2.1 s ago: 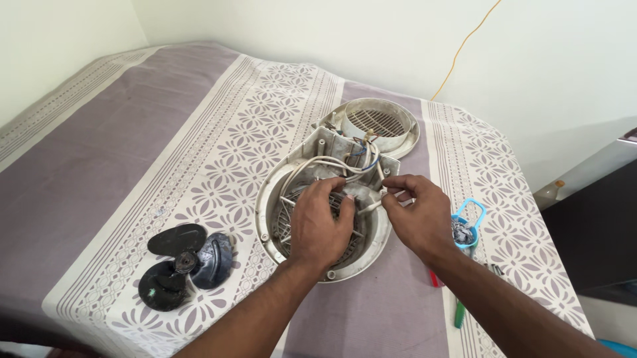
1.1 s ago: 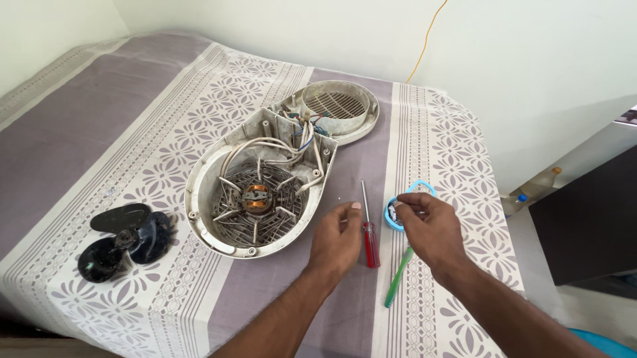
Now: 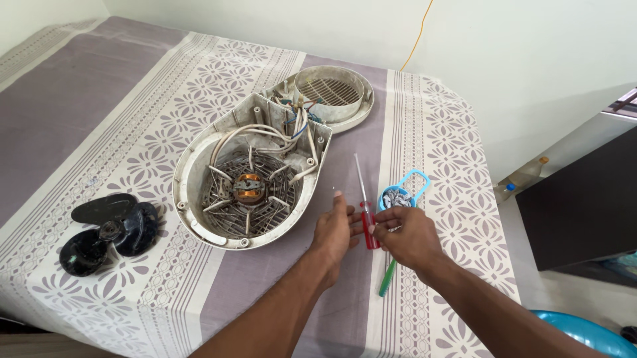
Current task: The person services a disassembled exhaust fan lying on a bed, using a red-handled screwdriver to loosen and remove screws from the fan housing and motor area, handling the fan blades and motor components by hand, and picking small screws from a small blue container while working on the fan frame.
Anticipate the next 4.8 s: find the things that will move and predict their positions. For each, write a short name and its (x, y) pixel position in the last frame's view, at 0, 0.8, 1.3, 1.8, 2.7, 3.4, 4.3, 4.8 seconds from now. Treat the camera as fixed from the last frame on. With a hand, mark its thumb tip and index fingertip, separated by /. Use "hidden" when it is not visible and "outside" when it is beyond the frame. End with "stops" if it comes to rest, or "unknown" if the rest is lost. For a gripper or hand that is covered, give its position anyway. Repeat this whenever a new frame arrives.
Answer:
red-handled screwdriver: (365, 209) (355, 167) (335, 148) (325, 119) (228, 142) (238, 147) (234, 147) (247, 149)
left hand: (335, 194)/(355, 210) (364, 179)/(359, 175) (349, 167)/(348, 164) (288, 183)/(281, 171) (275, 208)/(294, 187) (279, 215)/(295, 194) (281, 214)/(294, 194) (304, 184)/(300, 169)
right hand: (375, 230)/(377, 223) (371, 200)/(373, 189) (357, 186)/(354, 184) (363, 133)/(364, 135) (307, 150)/(306, 135) (308, 158)/(309, 147) (300, 163)/(308, 152) (296, 160)/(312, 153)

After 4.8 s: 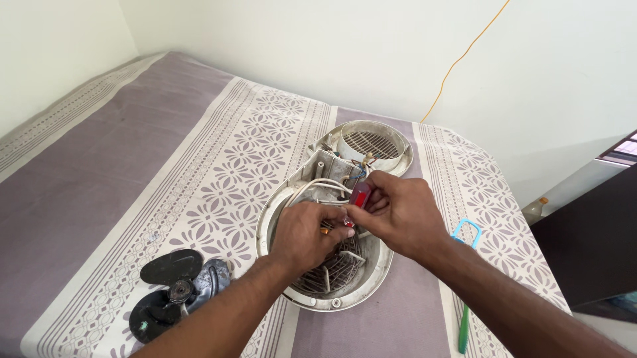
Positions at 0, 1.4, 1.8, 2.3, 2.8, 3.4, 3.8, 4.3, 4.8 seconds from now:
left hand: (353, 233)/(345, 217) (346, 236)/(340, 230) (342, 233)/(342, 227) (345, 237)/(340, 231) (344, 237)/(343, 230) (341, 237)/(343, 229) (343, 238)/(338, 233) (346, 237)/(343, 230) (346, 241)/(343, 233)
right hand: (351, 210)/(363, 203) (336, 202)/(371, 209) (355, 208)/(339, 177) (342, 205)/(371, 201) (340, 192)/(388, 213) (357, 210)/(353, 190) (337, 198)/(377, 211) (351, 195)/(359, 179) (351, 212)/(373, 204)

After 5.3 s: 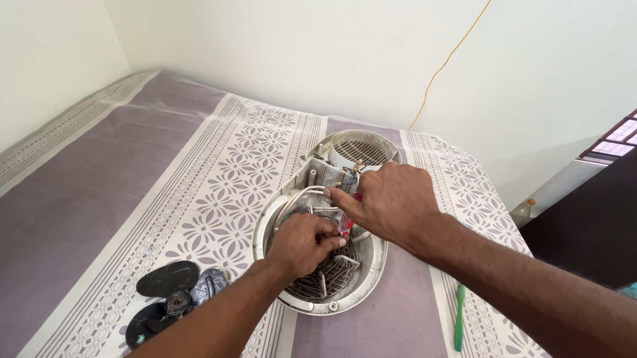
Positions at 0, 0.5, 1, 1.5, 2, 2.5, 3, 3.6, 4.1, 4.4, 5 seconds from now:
right hand: (328, 194)/(375, 214) (361, 208)/(341, 193) (340, 207)/(369, 204) (341, 205)/(380, 216) (356, 217)/(340, 200) (343, 204)/(377, 204) (344, 214)/(361, 195) (353, 222)/(360, 202) (337, 202)/(368, 219) (349, 216)/(337, 175) (349, 219)/(372, 209)

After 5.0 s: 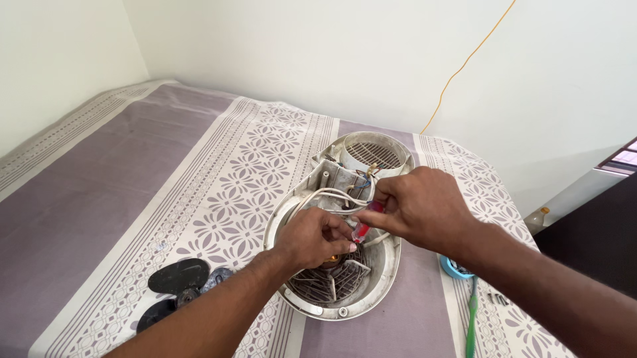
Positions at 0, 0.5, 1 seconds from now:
right hand: (359, 222)/(383, 212) (358, 208)/(388, 220) (367, 224)/(354, 205)

